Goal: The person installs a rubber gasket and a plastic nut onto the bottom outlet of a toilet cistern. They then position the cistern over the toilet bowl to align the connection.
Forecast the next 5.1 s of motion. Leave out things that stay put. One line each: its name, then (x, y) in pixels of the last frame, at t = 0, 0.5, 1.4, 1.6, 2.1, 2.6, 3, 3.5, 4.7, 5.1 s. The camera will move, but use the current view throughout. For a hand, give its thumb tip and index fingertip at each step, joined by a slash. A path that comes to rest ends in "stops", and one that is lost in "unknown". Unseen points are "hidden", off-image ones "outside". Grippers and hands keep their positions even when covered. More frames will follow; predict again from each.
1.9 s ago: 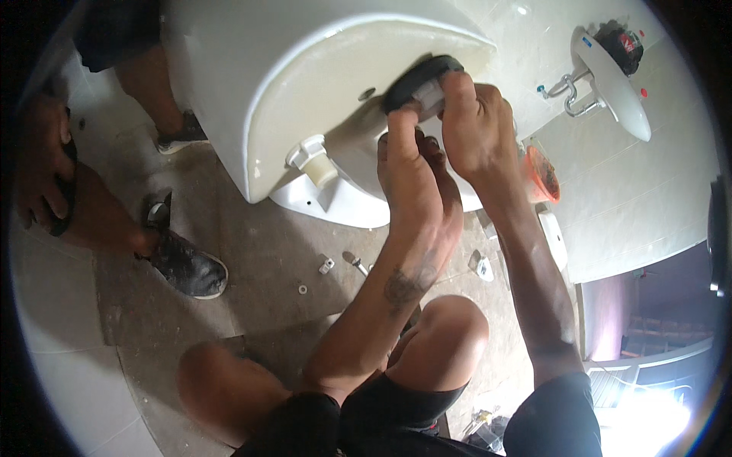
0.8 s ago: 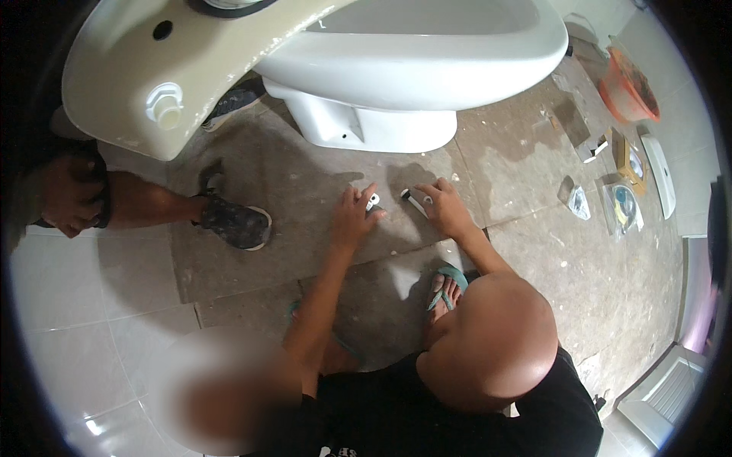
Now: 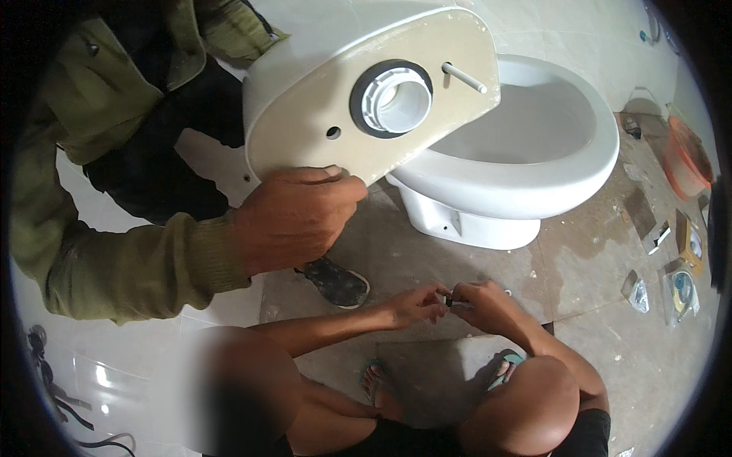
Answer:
white plastic bolt: (455, 303) (445, 311) (396, 325) (413, 347) (286, 183) hidden hidden hidden (356, 330) (360, 328)
left hand: (445, 308)/(449, 298) (441, 311)/(445, 312) (384, 344)/(391, 348) (405, 358)/(414, 364) (289, 192)/(299, 187) (230, 119)/(241, 115) (197, 102)/(208, 99) (287, 171)/(298, 171) (347, 329)/(345, 328) (349, 326)/(349, 320)
right hand: (455, 310)/(456, 302) (449, 318)/(452, 314) (435, 364)/(425, 353) (411, 368)/(413, 358) (441, 358)/(468, 342) (443, 368)/(464, 358) (394, 375)/(397, 368) (379, 375)/(382, 367) (355, 392)/(365, 390) (366, 391)/(356, 386)

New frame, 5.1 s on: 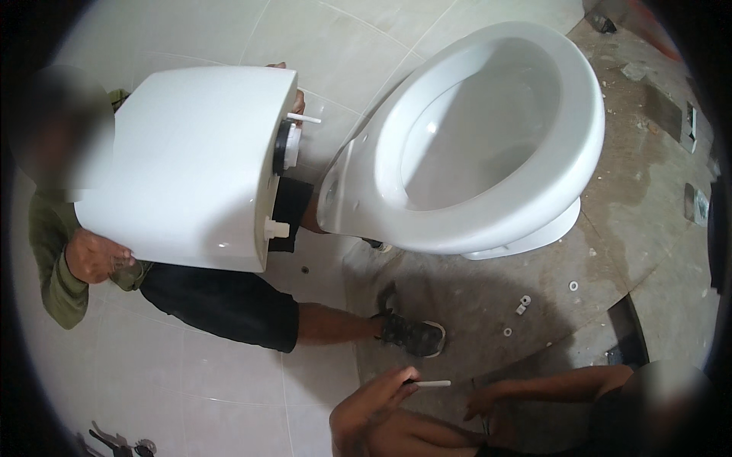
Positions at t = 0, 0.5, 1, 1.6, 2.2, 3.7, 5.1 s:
white plastic bolt: (430, 384) (432, 392) (439, 393) (447, 403) (449, 405) (71, 216) (408, 372)
left hand: (417, 388)/(417, 381) (419, 394)/(421, 386) (424, 396)/(425, 388) (429, 404)/(433, 396) (432, 407)/(436, 397) (67, 229)/(65, 215) (396, 382)/(393, 387)
right hand: (474, 422)/(463, 420) (480, 433)/(472, 423) (477, 433)/(469, 409) (483, 433)/(476, 408) (484, 428)/(480, 408) (482, 424)/(481, 404) (478, 397)/(472, 383)

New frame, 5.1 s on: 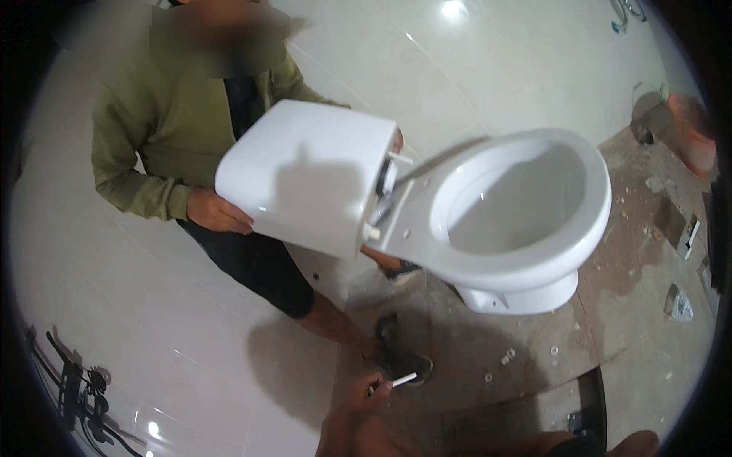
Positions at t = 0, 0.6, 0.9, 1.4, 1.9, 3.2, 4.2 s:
white plastic bolt: (401, 380) (371, 406) (372, 398) (378, 397) (394, 391) (380, 416) (264, 237)
left hand: (391, 385)/(383, 391) (353, 408)/(347, 411) (357, 396)/(349, 409) (366, 399)/(358, 405) (382, 393)/(373, 399) (358, 418)/(365, 424) (258, 236)/(273, 229)
right hand: (437, 439)/(435, 425) (362, 297)/(391, 259) (351, 277)/(383, 241) (352, 291)/(366, 249) (402, 358)/(400, 349) (346, 243)/(349, 237) (286, 152)/(324, 148)

